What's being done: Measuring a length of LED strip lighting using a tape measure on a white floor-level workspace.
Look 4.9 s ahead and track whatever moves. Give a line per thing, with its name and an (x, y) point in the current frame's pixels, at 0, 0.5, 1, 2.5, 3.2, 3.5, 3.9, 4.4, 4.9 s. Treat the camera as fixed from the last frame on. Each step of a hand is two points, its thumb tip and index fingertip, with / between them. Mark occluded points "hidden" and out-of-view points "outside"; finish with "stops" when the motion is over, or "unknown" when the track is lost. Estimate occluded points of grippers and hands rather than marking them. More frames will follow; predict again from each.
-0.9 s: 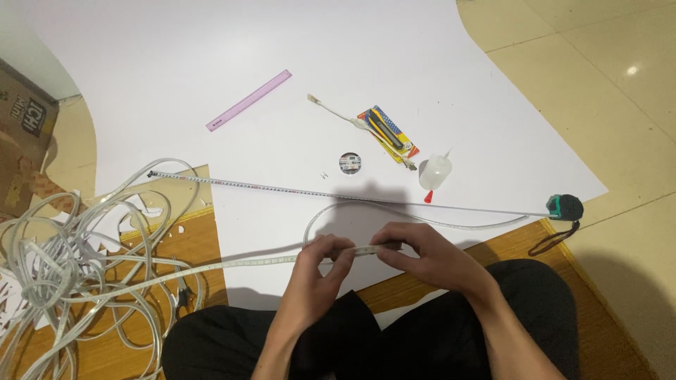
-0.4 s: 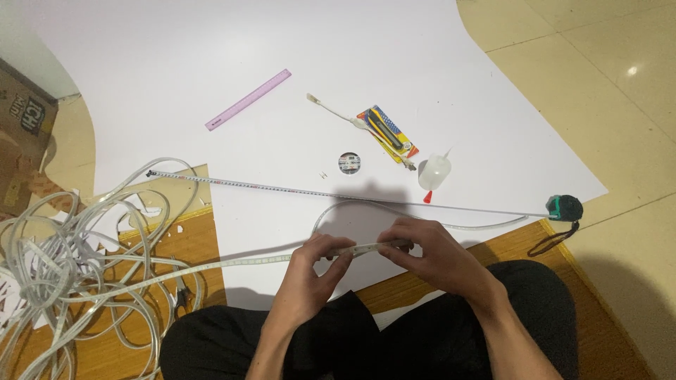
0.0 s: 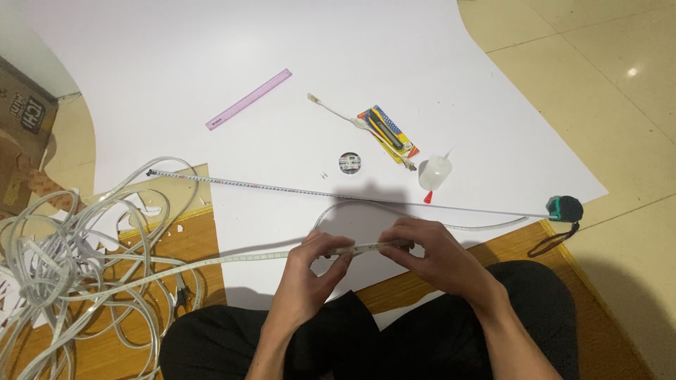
white LED strip: (362, 248) (362, 251) (364, 281) (363, 279) (357, 270) (343, 263) (338, 263) (341, 268) (333, 271)
left hand: (354, 259)/(357, 250) (349, 268)/(350, 248) (353, 297)/(350, 282) (350, 289)/(366, 285) (351, 286)/(360, 271) (323, 258)/(328, 251) (292, 218)/(298, 207) (323, 200)/(311, 177) (259, 216)/(236, 204)
right hand: (380, 255)/(377, 252) (381, 259)/(379, 253) (396, 290)/(395, 275) (394, 287)/(392, 275) (367, 276)/(369, 279) (363, 267)/(367, 270) (367, 266)/(369, 270) (373, 274)/(374, 275) (372, 280)/(375, 280)

